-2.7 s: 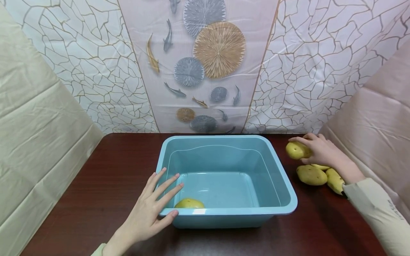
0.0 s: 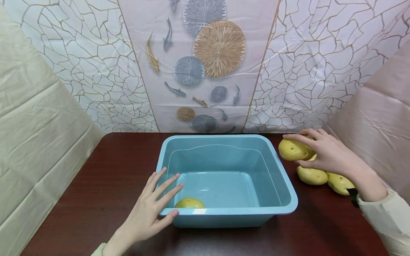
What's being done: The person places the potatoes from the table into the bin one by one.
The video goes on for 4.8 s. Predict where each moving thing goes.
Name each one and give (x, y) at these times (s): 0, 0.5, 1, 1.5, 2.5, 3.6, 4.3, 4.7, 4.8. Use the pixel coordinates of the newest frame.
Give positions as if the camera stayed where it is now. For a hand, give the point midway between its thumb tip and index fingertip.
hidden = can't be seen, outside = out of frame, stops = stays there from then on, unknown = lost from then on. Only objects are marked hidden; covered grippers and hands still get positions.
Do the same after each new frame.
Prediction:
plump yellow potato with dark spots: (295, 149) (290, 151) (283, 153) (278, 154) (264, 152) (249, 155) (238, 159) (233, 161) (232, 160)
right hand: (294, 149) (288, 153) (281, 155) (275, 157) (263, 156) (248, 160) (237, 164) (233, 166) (232, 166)

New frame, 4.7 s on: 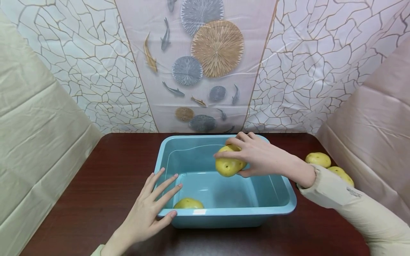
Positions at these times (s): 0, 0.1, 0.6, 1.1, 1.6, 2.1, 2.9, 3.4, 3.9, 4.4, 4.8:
plump yellow potato with dark spots: (231, 161) (230, 161) (229, 164) (229, 164) (229, 166) (229, 167) (208, 184) stops
right hand: (231, 166) (231, 166) (229, 169) (229, 169) (230, 171) (230, 172) (232, 170) (234, 169) (237, 171) (241, 169) (246, 168)

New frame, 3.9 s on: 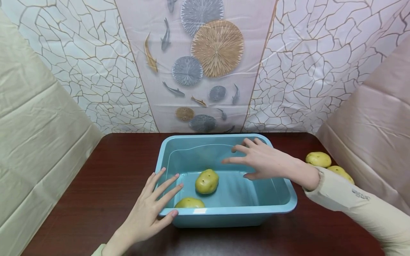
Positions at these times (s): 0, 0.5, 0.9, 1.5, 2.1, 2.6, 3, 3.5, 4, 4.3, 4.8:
right hand: (237, 170) (241, 168) (246, 167) (251, 164) (254, 161) (261, 155) (267, 153) (272, 153) (282, 153) (290, 152) (302, 150)

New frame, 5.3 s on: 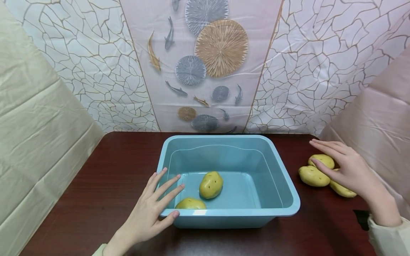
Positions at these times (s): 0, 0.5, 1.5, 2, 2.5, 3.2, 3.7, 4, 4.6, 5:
right hand: (312, 151) (317, 153) (322, 154) (321, 157) (318, 159) (317, 164) (314, 167) (313, 168) (312, 170) (310, 172)

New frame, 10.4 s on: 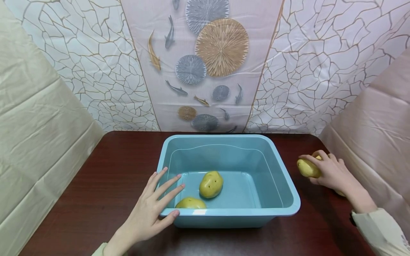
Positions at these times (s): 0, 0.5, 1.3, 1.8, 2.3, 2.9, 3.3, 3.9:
oblong yellow potato: (310, 168) (309, 166) (307, 165) (306, 163) (306, 162) (305, 161) stops
right hand: (307, 167) (306, 166) (304, 165) (303, 165) (302, 164) stops

